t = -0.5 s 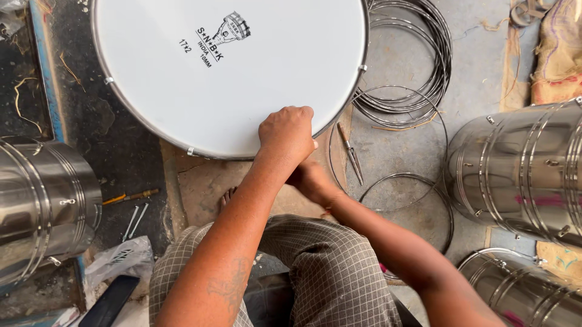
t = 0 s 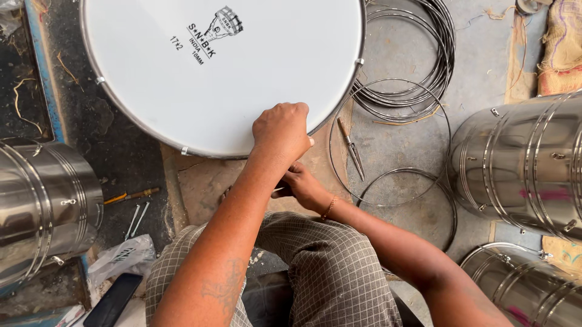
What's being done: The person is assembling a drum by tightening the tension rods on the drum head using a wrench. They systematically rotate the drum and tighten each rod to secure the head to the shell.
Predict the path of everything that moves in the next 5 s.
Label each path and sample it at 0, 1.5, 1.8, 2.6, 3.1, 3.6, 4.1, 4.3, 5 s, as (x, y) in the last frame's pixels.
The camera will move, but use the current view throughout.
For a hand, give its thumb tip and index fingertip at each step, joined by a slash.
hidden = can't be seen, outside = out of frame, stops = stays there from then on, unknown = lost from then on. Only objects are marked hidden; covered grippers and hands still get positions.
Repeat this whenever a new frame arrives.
steel drum with white head: (223, 62) (227, 70) (225, 70) (223, 66) (224, 66) (220, 63) (227, 68) (228, 72) (225, 77)
metal wrench: (278, 190) hidden (318, 157) (322, 142) (321, 148) (319, 153) (260, 172) (258, 172) (252, 172)
left hand: (307, 142)/(297, 126) (311, 144)/(296, 126) (306, 142)/(297, 126) (313, 142)/(299, 123) (308, 139)/(300, 122) (299, 134)/(300, 123) (302, 127)/(305, 123) (303, 126)/(303, 123) (296, 129)/(299, 124)
right hand: (278, 168)/(270, 172) (310, 152)/(305, 155) (319, 165)/(317, 166) (321, 145)/(320, 146) (272, 163)/(269, 163) (321, 158)/(321, 157) (277, 164)/(273, 159) (322, 153)/(320, 159) (270, 173)/(269, 163)

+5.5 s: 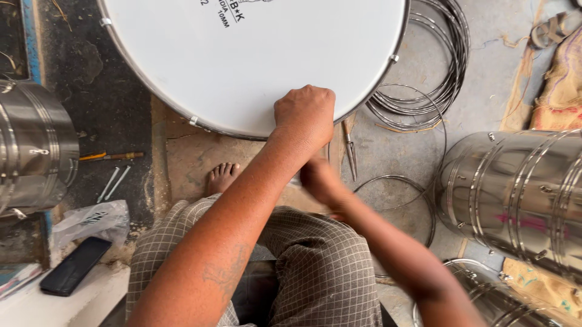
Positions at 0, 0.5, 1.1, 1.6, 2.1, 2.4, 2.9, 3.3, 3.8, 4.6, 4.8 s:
steel drum with white head: (255, 53) (249, 53) (248, 51) (250, 54) (244, 53) (246, 49) (246, 46) (245, 51) (247, 51) (246, 52) (244, 46)
metal wrench: (275, 167) (295, 177) (251, 152) (281, 181) (350, 180) (343, 161) (333, 130) (296, 178) (300, 178) (305, 178) (314, 163)
left hand: (313, 122)/(317, 117) (312, 118)/(315, 113) (315, 121)/(316, 115) (321, 132)/(316, 114) (310, 119)/(313, 108) (313, 122)/(312, 110) (324, 129)/(317, 108) (312, 117)/(316, 110) stops
right hand: (304, 156)/(300, 160) (295, 175)/(291, 164) (270, 144)/(264, 144) (289, 157)/(280, 158) (355, 161)/(347, 162) (276, 154)/(270, 154) (327, 138)/(324, 141) (297, 170)/(290, 162) (284, 153)/(278, 151) (306, 175)/(301, 168) (271, 152)/(269, 146)

